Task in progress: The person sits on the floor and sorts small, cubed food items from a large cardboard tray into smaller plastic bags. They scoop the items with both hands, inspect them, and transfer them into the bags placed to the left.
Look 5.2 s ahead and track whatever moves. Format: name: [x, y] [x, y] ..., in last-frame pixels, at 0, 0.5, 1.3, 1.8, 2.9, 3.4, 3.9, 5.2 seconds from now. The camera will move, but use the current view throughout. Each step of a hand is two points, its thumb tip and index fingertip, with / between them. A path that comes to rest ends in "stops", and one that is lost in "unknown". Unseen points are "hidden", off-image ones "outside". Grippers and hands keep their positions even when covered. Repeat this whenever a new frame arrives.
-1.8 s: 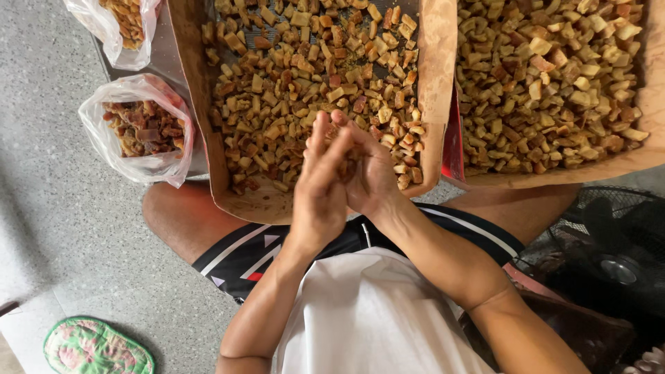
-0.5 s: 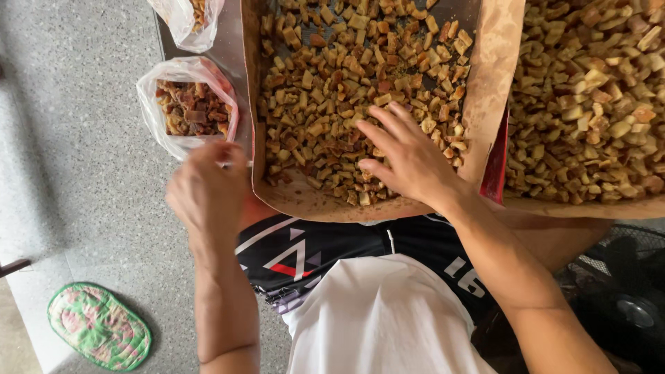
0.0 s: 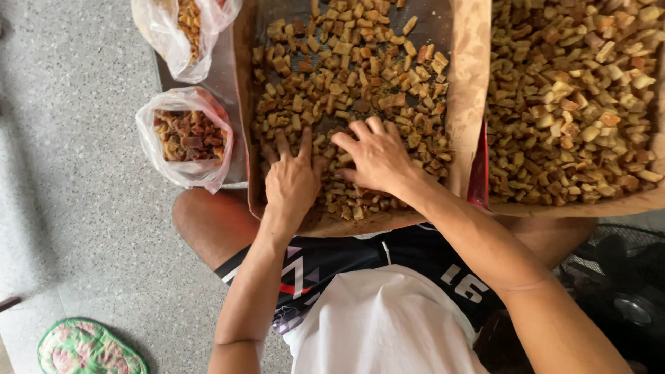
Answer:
handful of golden fried cubes: hidden [359, 154] [386, 150] [384, 150] [386, 155] [354, 174] [418, 151] hidden
left hand: [322, 154]/[307, 129] [349, 169]/[349, 134] [343, 147]/[360, 138] [336, 144]/[347, 135] [330, 154]/[360, 136] [342, 152]/[361, 149] [396, 116]/[424, 125] [352, 198]/[338, 167]
right hand: [341, 178]/[339, 137] [363, 162]/[363, 135] [421, 136]/[400, 120] [424, 128]/[405, 114] [435, 130]/[402, 125] [379, 183]/[370, 173] [398, 178]/[393, 167] [370, 180]/[367, 151]

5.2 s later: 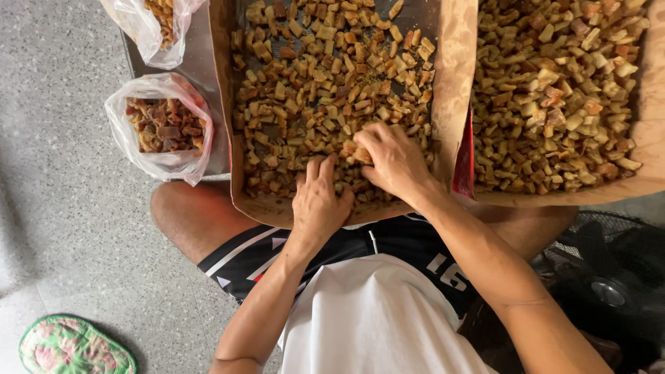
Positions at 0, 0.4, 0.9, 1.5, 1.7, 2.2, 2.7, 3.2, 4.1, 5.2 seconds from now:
handful of golden fried cubes: [351, 156] [358, 147] [376, 158] [377, 155] [381, 153] [382, 155] [356, 173] [374, 158] hidden hidden
left hand: [345, 189]/[330, 157] [330, 162]/[338, 135] [329, 155]/[345, 142] [318, 154]/[341, 140] [313, 153]/[339, 140] [322, 157]/[346, 141] [340, 167]/[348, 147] [350, 175]/[359, 167] [348, 172]/[340, 147] [297, 154]/[324, 137]
right hand: [363, 170]/[360, 140] [381, 146]/[362, 127] [410, 137]/[374, 131] [412, 139]/[387, 115] [420, 132]/[396, 111] [418, 132]/[386, 121] [369, 149]/[349, 142] [391, 137]/[371, 140] [364, 171]/[343, 132] [401, 145]/[381, 133]

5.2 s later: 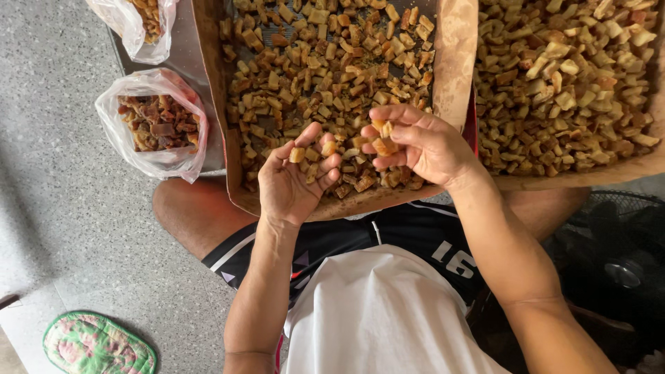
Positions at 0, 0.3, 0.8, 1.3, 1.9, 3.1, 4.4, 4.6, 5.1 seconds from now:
handful of golden fried cubes: [351, 145] [348, 151] [318, 168] [281, 175] [314, 171] [346, 160] [346, 160] [345, 161] [438, 126]
left hand: [288, 143]/[316, 125] [292, 144]/[316, 134] [300, 147]/[319, 140] [263, 151]/[274, 146] [292, 152]/[313, 137] [335, 158]/[336, 147] [345, 166]/[339, 156] [340, 164]/[339, 152] [359, 168]/[355, 151]
right hand: [396, 130]/[375, 118] [397, 121]/[364, 118] [349, 179]/[332, 177] [343, 172]/[332, 147] [385, 133]/[366, 117] [370, 147]/[355, 144] [358, 149]/[348, 158] [368, 142]/[352, 151] [357, 138]/[336, 156]

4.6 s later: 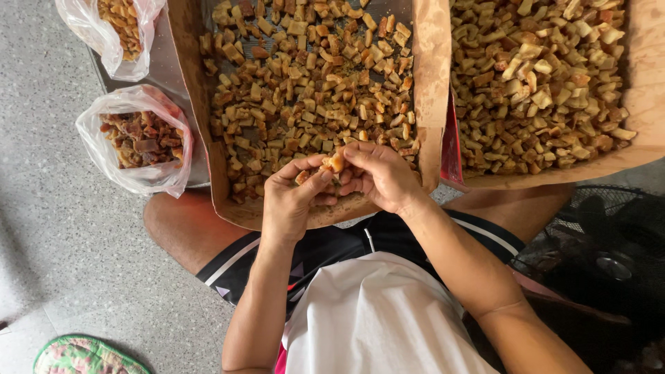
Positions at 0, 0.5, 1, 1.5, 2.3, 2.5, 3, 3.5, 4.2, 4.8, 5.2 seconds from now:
handful of golden fried cubes: [330, 168] [419, 129] [541, 75] hidden hidden hidden hidden hidden hidden hidden hidden
handful of golden fried cubes: hidden hidden hidden hidden [328, 142] [342, 146] [334, 141] [336, 149] [331, 156] [335, 152] [334, 161]
left hand: [325, 172]/[324, 159] [343, 174]/[337, 158] [314, 165]/[305, 146] [337, 183]/[315, 140] [297, 139]/[310, 129] [290, 139]/[309, 137] [281, 149]/[293, 138] [291, 145]/[313, 140] [278, 147]/[302, 127] [279, 150]/[300, 134] [307, 160]/[317, 142]
right hand: [352, 148]/[337, 158] [341, 145]/[321, 163] [548, 54]/[540, 47] [361, 195]/[361, 128] [331, 151]/[328, 117] [362, 111]/[343, 114] [365, 114]/[347, 105] [357, 123]/[341, 120] [375, 114]/[350, 110] [380, 120]/[352, 110] [354, 132]/[332, 135]

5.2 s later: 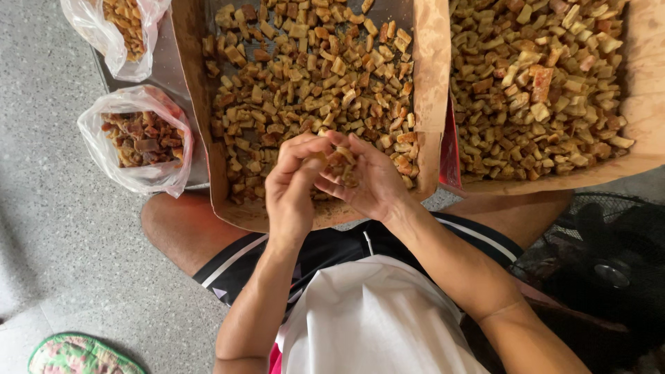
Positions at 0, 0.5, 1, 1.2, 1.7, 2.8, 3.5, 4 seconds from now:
handful of golden fried cubes: [337, 164] [511, 94] hidden hidden hidden hidden hidden hidden
handful of golden fried cubes: hidden hidden hidden hidden [298, 153] [338, 155] [314, 175] [304, 181]
left hand: [311, 162]/[321, 145] [351, 192]/[352, 171] [314, 167]/[309, 157] [286, 156]/[283, 147] [286, 139]/[283, 137] [290, 157]/[306, 141] [293, 154]/[319, 146] [298, 164]/[291, 149]
right hand: [356, 136]/[335, 139] [529, 77]/[509, 81] [380, 146]/[374, 123] [321, 173]/[298, 139] [325, 163]/[312, 148] [360, 127]/[329, 120] [326, 162]/[320, 149] [325, 144]/[306, 149]

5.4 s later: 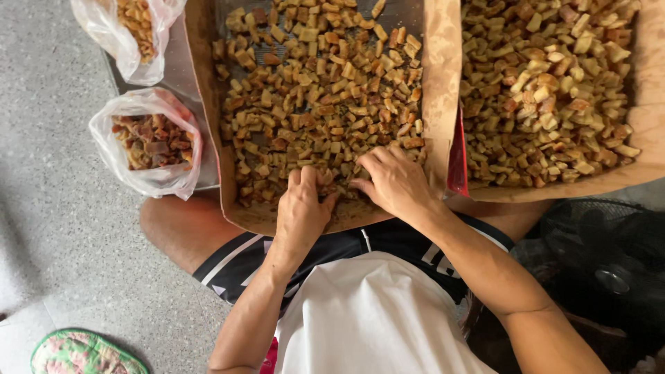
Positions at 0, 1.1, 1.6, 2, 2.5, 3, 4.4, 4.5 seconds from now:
pale fried cube: hidden hidden hidden [290, 172] [319, 183] [328, 184] hidden hidden
left hand: [335, 197]/[318, 181] [314, 175]/[310, 151] [298, 178]/[293, 155] [285, 175]/[287, 156] [315, 195]/[312, 178] [320, 189]/[320, 180] [252, 173]/[259, 166] [248, 173]/[254, 167]
right hand: [357, 183]/[363, 162] [270, 112]/[268, 106] [265, 79]/[260, 65] [339, 198]/[326, 164] [335, 202]/[327, 160] [339, 194]/[325, 167] [312, 176]/[281, 162] [307, 170]/[289, 159]

